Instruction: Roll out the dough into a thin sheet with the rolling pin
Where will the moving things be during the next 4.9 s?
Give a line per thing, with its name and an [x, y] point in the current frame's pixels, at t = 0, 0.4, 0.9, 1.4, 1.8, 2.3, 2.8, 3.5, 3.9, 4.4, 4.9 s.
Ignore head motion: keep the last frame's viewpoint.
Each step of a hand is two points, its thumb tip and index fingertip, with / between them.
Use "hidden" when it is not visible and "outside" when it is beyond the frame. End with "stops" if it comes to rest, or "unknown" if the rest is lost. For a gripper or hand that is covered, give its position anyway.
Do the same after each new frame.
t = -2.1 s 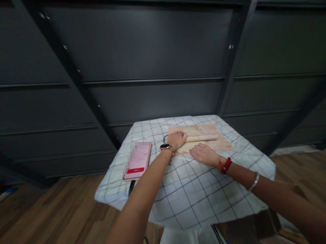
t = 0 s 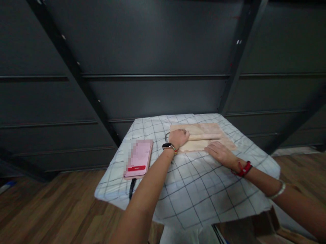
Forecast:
wooden rolling pin: [200, 136] [200, 137] [196, 139] [197, 139] [198, 142] [199, 141] [199, 142] [202, 148] [197, 140] [200, 139] [201, 140]
left hand: [188, 132]/[185, 136] [187, 132]/[185, 137] [186, 135]/[184, 135] [188, 137]/[186, 135] [190, 133]/[187, 134] [192, 137]/[191, 132] [190, 138]/[190, 132] [193, 147]/[192, 139] [190, 137]/[186, 136] [187, 135]/[185, 138] [187, 134]/[185, 137]
right hand: [210, 152]/[205, 152] [218, 149]/[214, 149] [194, 133]/[191, 133] [201, 141]/[200, 140] [205, 139]/[202, 139] [206, 142]/[202, 137] [205, 142]/[200, 139] [209, 152]/[202, 146] [204, 144]/[201, 141] [199, 152]/[198, 154] [200, 153]/[203, 158]

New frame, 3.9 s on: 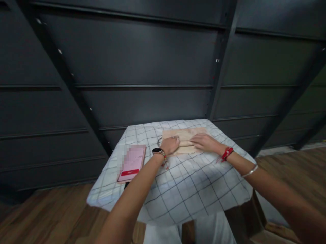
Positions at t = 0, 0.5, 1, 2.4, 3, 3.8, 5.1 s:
wooden rolling pin: [187, 144] [189, 142] [190, 143] [186, 143] [187, 144] [184, 137] [184, 139]
left hand: [180, 141]/[177, 140] [178, 139]/[176, 142] [178, 139]/[176, 142] [178, 138]/[176, 142] [178, 140]/[178, 137] [177, 134]/[177, 129] unknown
right hand: [193, 146]/[190, 144] [189, 154]/[188, 156] [190, 155]/[193, 159] [200, 142]/[197, 139] [192, 145]/[189, 141] [187, 134]/[183, 133] [187, 134]/[183, 133]

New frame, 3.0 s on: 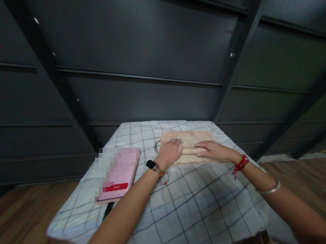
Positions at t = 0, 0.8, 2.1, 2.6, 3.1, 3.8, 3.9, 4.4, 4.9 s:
wooden rolling pin: [191, 151] [187, 142] [187, 144] [187, 139] [189, 142] [187, 141] [188, 145] [189, 144] [191, 142]
left hand: [181, 146]/[180, 142] [179, 137]/[179, 132] unknown
right hand: [197, 153]/[193, 148] [191, 139]/[186, 137] [191, 139]/[185, 136] [191, 135]/[187, 134] [191, 137]/[187, 137] [188, 141]/[188, 138] [190, 141]/[188, 140] [192, 143]/[188, 139] [190, 147]/[186, 136]

